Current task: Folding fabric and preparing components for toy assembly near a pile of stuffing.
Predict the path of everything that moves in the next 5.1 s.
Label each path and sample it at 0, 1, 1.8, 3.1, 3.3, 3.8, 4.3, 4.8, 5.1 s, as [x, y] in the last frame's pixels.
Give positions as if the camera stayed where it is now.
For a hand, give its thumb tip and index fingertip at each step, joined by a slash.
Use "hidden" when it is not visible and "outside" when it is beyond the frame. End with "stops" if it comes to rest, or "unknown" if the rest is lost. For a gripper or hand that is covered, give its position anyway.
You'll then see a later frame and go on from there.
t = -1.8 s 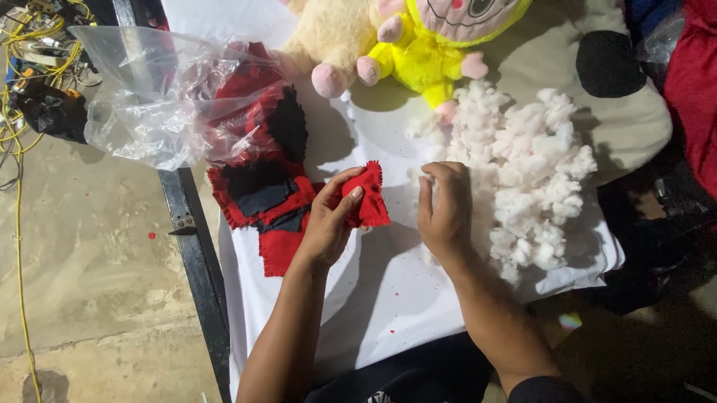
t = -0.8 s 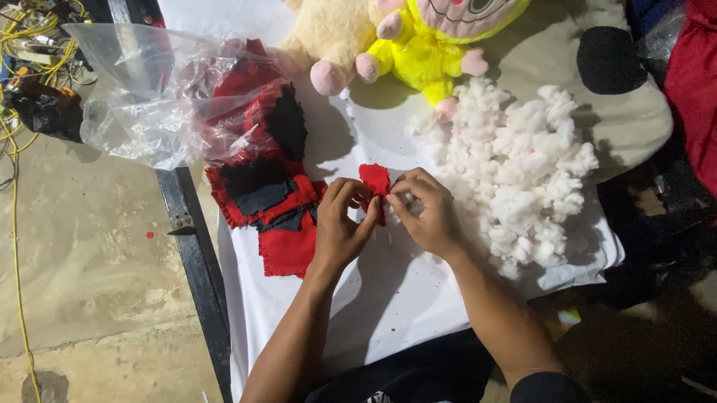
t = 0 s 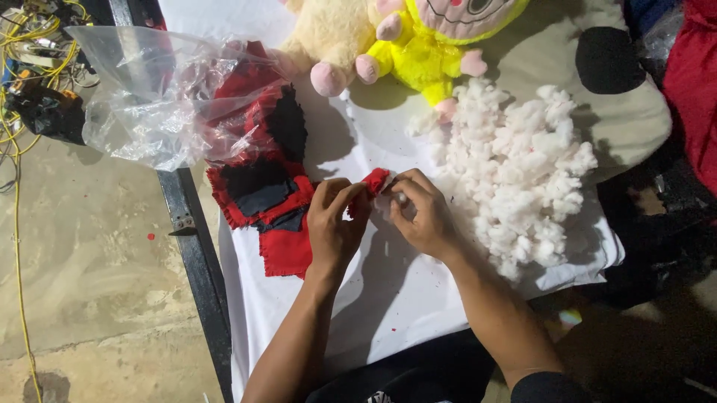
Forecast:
red fabric pouch: [371, 188] [374, 185] [380, 186] [378, 209] [377, 210] [385, 224] [375, 231] [373, 230] [369, 207]
white stuffing tuft: hidden [393, 189] hidden [377, 195] hidden hidden hidden hidden hidden
left hand: [360, 192]/[365, 188] [364, 195]/[365, 183] [371, 204]/[378, 192] [361, 189]/[367, 188] [360, 188]/[367, 190] [373, 199]/[376, 202] [374, 203]/[378, 208] [370, 198]/[369, 205] [365, 215]/[369, 186]
right hand: [391, 201]/[391, 197] [396, 194]/[400, 191] [394, 202]/[399, 182] [378, 215]/[375, 197] [377, 216]/[373, 206] [377, 234]/[389, 229] [385, 234]/[386, 238] [380, 229]/[372, 228] [385, 215]/[378, 209]

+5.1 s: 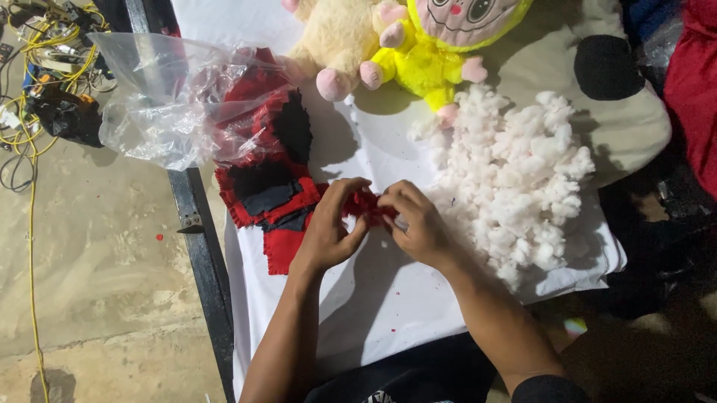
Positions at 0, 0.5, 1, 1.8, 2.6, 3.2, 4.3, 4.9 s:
red fabric pouch: [369, 206] [369, 180] [330, 117] [335, 107] stops
black fabric pouch: [292, 125] [292, 125] [292, 125] [308, 143] [361, 179] [372, 185] [373, 178] [373, 174]
left hand: [365, 214]/[369, 186] [335, 187]/[336, 169] [328, 188]/[316, 151] [316, 180]/[311, 154] [369, 203]/[364, 197] [362, 196]/[364, 186] [361, 195]/[362, 183] [363, 190]/[365, 180]
right hand: [385, 215]/[378, 209] [388, 193]/[385, 191] [341, 121]/[343, 135] [331, 140]/[330, 134] [361, 197]/[368, 195] [381, 199]/[383, 180] [403, 190]/[394, 192] [400, 205]/[387, 203]

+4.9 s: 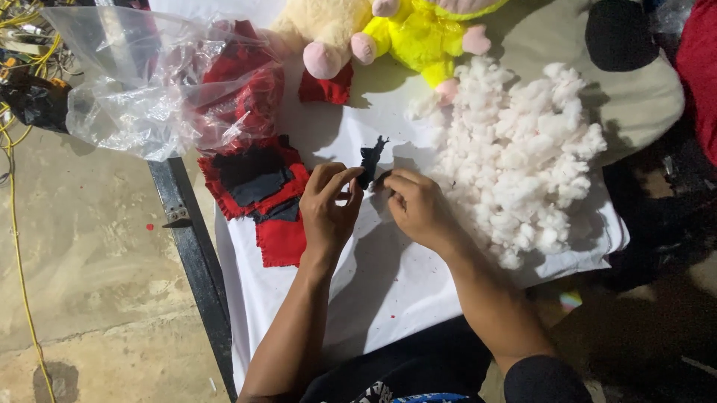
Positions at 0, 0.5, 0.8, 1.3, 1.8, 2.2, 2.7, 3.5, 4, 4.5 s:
black fabric pouch: [370, 162] [372, 163] [372, 159] [380, 166] [374, 166] [375, 163] [390, 179] [389, 177] [369, 168] [363, 171]
white stuffing tuft: [380, 186] [394, 175] [374, 188] [379, 183] [381, 180] hidden hidden hidden hidden hidden
left hand: [358, 179]/[360, 168] [365, 183]/[367, 170] [369, 187]/[368, 172] [370, 190]/[368, 171] [372, 184]/[367, 171] [378, 196]/[375, 174] [392, 220]/[391, 186] [386, 206]/[382, 177] [380, 197]/[383, 179] [359, 183]/[356, 166]
right hand: [399, 192]/[384, 191] [383, 181]/[401, 165] [380, 187]/[373, 180] [382, 182]/[392, 167] [383, 186]/[390, 178] [391, 183]/[397, 170] [397, 186]/[393, 166] [399, 189]/[394, 185] [388, 183]/[389, 176] [390, 227]/[386, 195]

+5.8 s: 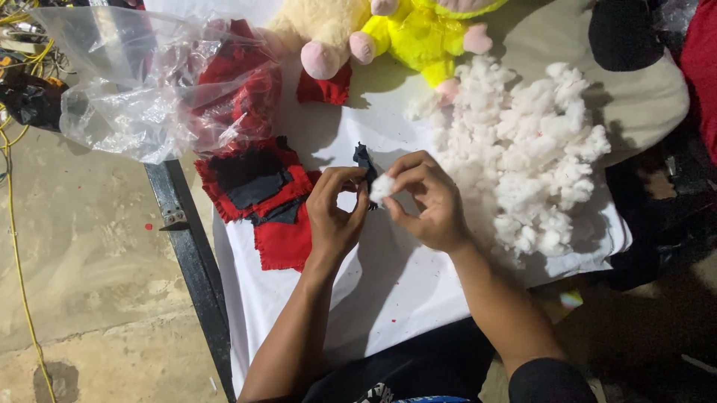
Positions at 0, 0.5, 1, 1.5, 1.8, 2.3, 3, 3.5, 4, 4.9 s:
black fabric pouch: [365, 169] [377, 165] [370, 163] [364, 169] [368, 168] [372, 176] [364, 194] [363, 198] [369, 203] [371, 192]
left hand: [366, 185]/[366, 172] [373, 191]/[379, 179] [367, 185]/[369, 176] [374, 187]/[369, 177] [363, 181]/[355, 168] [364, 181]/[353, 167] [349, 178]/[355, 177] [346, 177]/[354, 175] [354, 178]/[360, 173] [349, 177]/[338, 155]
right hand: [382, 199]/[395, 193] [382, 188]/[395, 180] [384, 181]/[372, 179] [372, 200]/[381, 189] [379, 198]/[378, 186] [367, 200]/[370, 191] [368, 203]/[369, 182] [371, 204]/[370, 198] [370, 211]/[367, 198] [370, 217]/[386, 230]

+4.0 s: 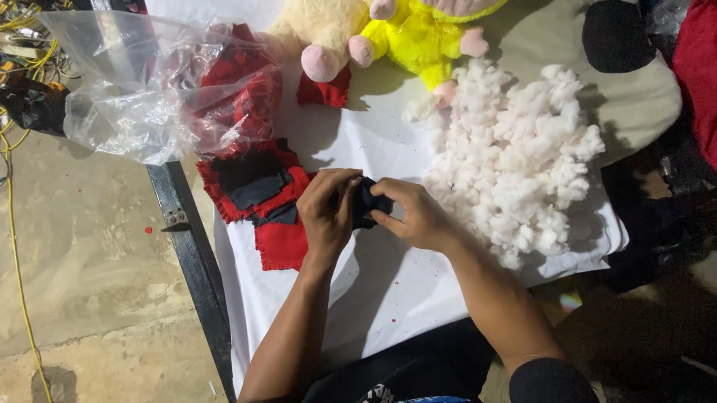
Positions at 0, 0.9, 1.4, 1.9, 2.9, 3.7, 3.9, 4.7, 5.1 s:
black fabric pouch: [369, 201] [371, 192] [371, 191] [371, 183] stops
left hand: [355, 177]/[360, 172] [349, 177]/[339, 155] [348, 177]/[331, 153] [341, 174]/[334, 157] [336, 177]/[341, 155] [335, 176]/[342, 158] [329, 174]/[334, 153] [332, 175]/[339, 158] [334, 174]/[340, 159]
right hand: [370, 210]/[367, 197] [370, 216]/[385, 228] [370, 220]/[386, 233] [374, 212]/[383, 219] [377, 203]/[378, 217] [374, 206]/[387, 226] [374, 203]/[382, 216] [375, 201]/[391, 229] [377, 204]/[388, 225]

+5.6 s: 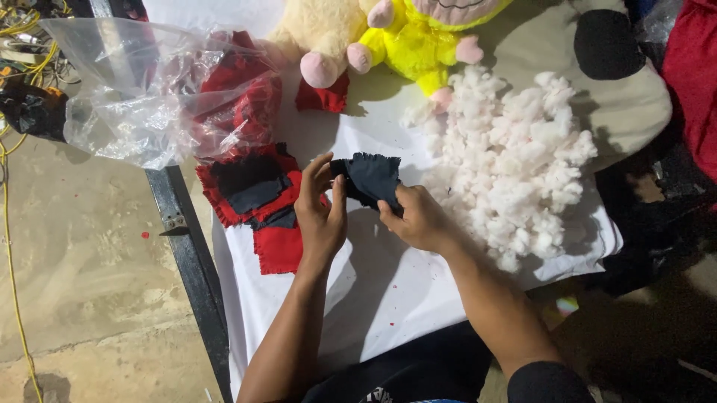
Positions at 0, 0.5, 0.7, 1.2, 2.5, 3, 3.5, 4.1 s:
black fabric pouch: [371, 180] [365, 174] [356, 177] [354, 179] [360, 175] [359, 168] [364, 169] [350, 176]
white stuffing tuft: hidden hidden hidden hidden [401, 186] [373, 195] [375, 189] hidden
left hand: [338, 178]/[330, 154] [356, 177]/[333, 162] [381, 191]/[360, 188] [352, 184]/[347, 180] [357, 188]/[358, 174] [363, 189]/[363, 176] [365, 192]/[366, 179] [368, 192]/[367, 185]
right hand: [380, 200]/[395, 218] [380, 196]/[384, 205] [371, 200]/[374, 203] [384, 184]/[382, 182] [401, 191]/[397, 181] [367, 193]/[368, 187] [370, 189]/[376, 188] [375, 195]/[367, 189]

